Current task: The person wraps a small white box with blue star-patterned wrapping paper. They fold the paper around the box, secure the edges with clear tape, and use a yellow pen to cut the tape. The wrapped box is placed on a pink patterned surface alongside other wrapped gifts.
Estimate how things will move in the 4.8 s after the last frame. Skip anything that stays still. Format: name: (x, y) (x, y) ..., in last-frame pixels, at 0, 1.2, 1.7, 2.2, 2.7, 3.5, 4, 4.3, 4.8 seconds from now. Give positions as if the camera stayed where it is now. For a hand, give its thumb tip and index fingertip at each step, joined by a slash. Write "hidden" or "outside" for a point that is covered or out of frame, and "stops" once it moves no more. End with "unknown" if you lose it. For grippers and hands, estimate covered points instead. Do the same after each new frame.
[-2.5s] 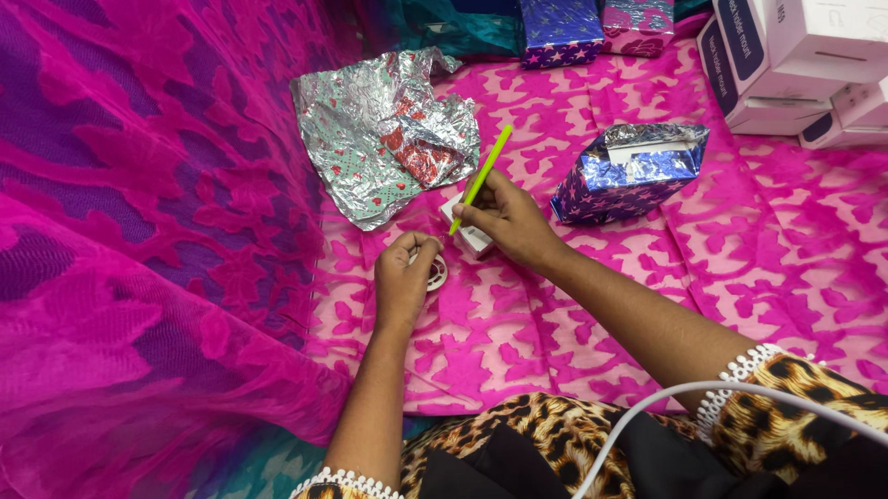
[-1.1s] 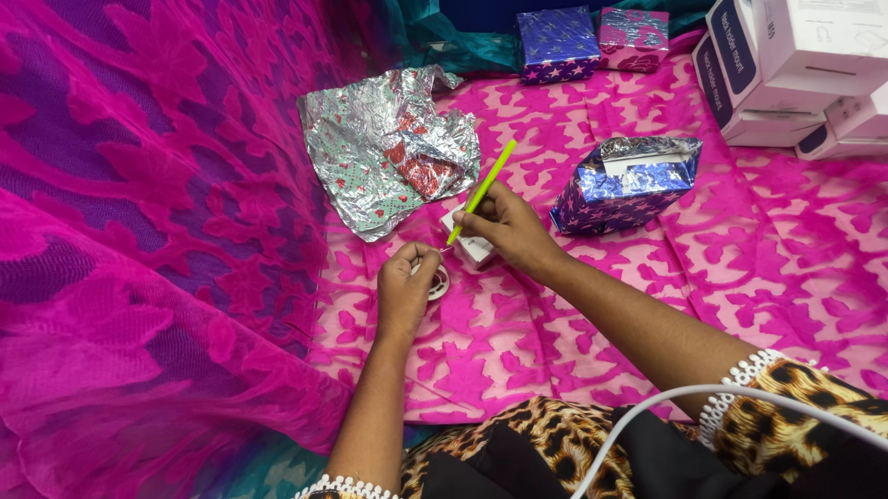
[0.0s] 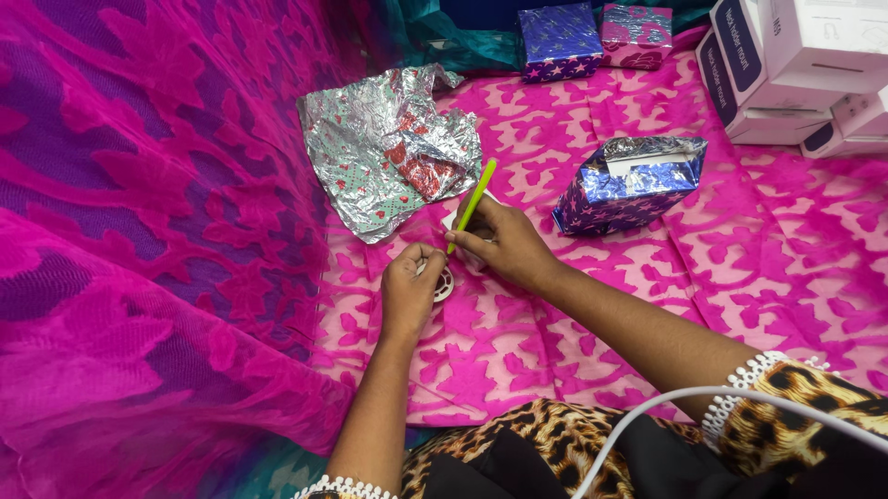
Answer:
yellow pen: (472, 205) (482, 200) (516, 138) (481, 166) stops
roll of clear tape: (437, 284) (435, 282) (433, 286) (433, 283) (427, 268) (424, 245) (423, 232) (424, 235) hidden
left hand: (440, 253)/(445, 261) (433, 249)/(440, 257) (429, 249)/(439, 267) (443, 252)/(444, 265) (434, 240)/(428, 256) (444, 234)/(449, 222) (439, 228)/(432, 208) (438, 234)/(424, 224) (446, 241)/(437, 243)
right hand: (452, 237)/(459, 223) (452, 227)/(458, 212) (497, 170)/(515, 152) (470, 239)/(451, 229) (474, 242)/(449, 227) (456, 227)/(450, 218) (459, 212)/(463, 207) (462, 222)/(467, 212) (469, 216)/(476, 191)

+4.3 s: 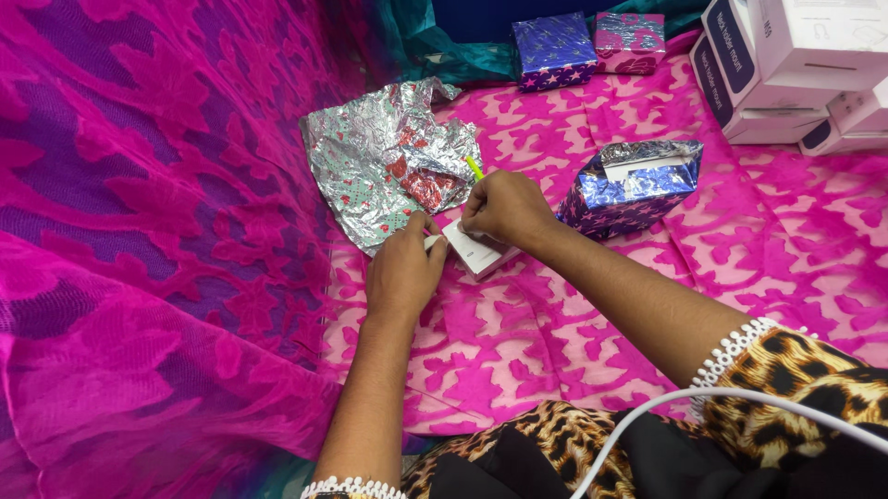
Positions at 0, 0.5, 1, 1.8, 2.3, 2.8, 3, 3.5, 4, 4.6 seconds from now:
piece of clear tape: hidden hidden hidden hidden hidden (473, 199) (477, 204) (498, 231) (608, 189) hidden
left hand: (444, 243)/(430, 233) (452, 249)/(443, 251) (468, 244)/(457, 255) (465, 249)/(451, 256) (464, 247)/(454, 256) (471, 200)/(476, 207) (472, 207)/(474, 214) (489, 222)/(491, 235) (532, 204)/(518, 205) (645, 176)/(589, 114)
right hand: (467, 229)/(472, 219) (474, 224)/(479, 199) (475, 222)/(482, 206) (473, 221)/(482, 206) (473, 221)/(480, 206) (478, 214)/(483, 202) (484, 215)/(481, 204) (516, 226)/(507, 228) (628, 188)/(617, 195) (695, 167)/(723, 138)

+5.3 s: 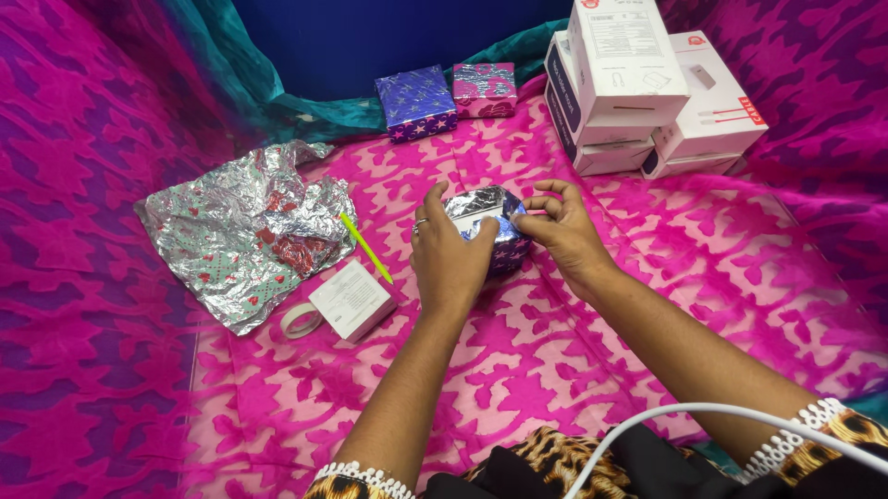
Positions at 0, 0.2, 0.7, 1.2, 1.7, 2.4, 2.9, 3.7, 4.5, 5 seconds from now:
left hand: (493, 219)/(437, 179) (509, 213)/(438, 186) (500, 218)/(436, 185) (489, 203)/(447, 187) (496, 222)/(455, 188) (497, 221)/(458, 196) (497, 221)/(455, 198) (498, 215)/(457, 204) stops
right hand: (518, 221)/(536, 183) (511, 225)/(531, 185) (535, 199)/(528, 201) (516, 239)/(513, 185) (520, 228)/(534, 167) (535, 207)/(539, 176) (527, 214)/(539, 181) (511, 216)/(537, 179) (518, 222)/(517, 218) (517, 222)/(518, 217)

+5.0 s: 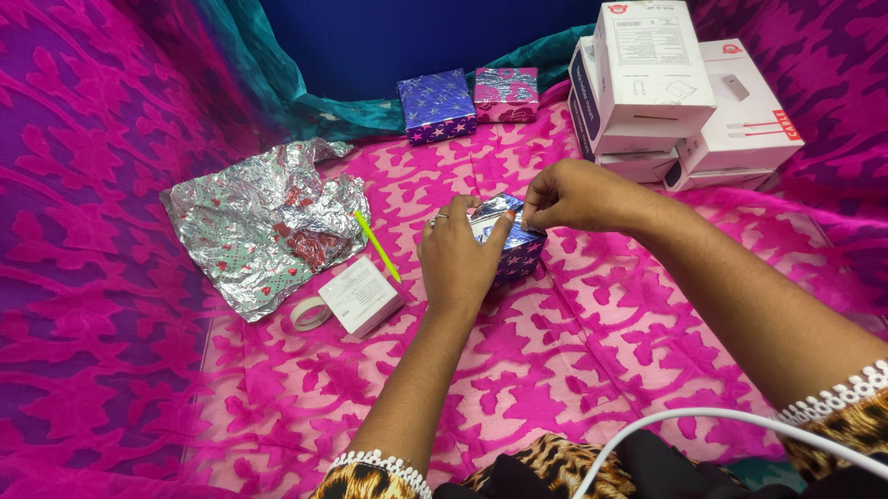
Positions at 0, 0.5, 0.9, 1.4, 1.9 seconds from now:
left hand: (510, 217)/(472, 206) (510, 217)/(472, 207) (512, 219)/(465, 193) (515, 216)/(467, 198) (491, 274)/(461, 223)
right hand: (531, 225)/(532, 220) (530, 231)/(532, 223) (530, 222)/(532, 208) (532, 209)/(521, 216) (544, 247)/(521, 209)

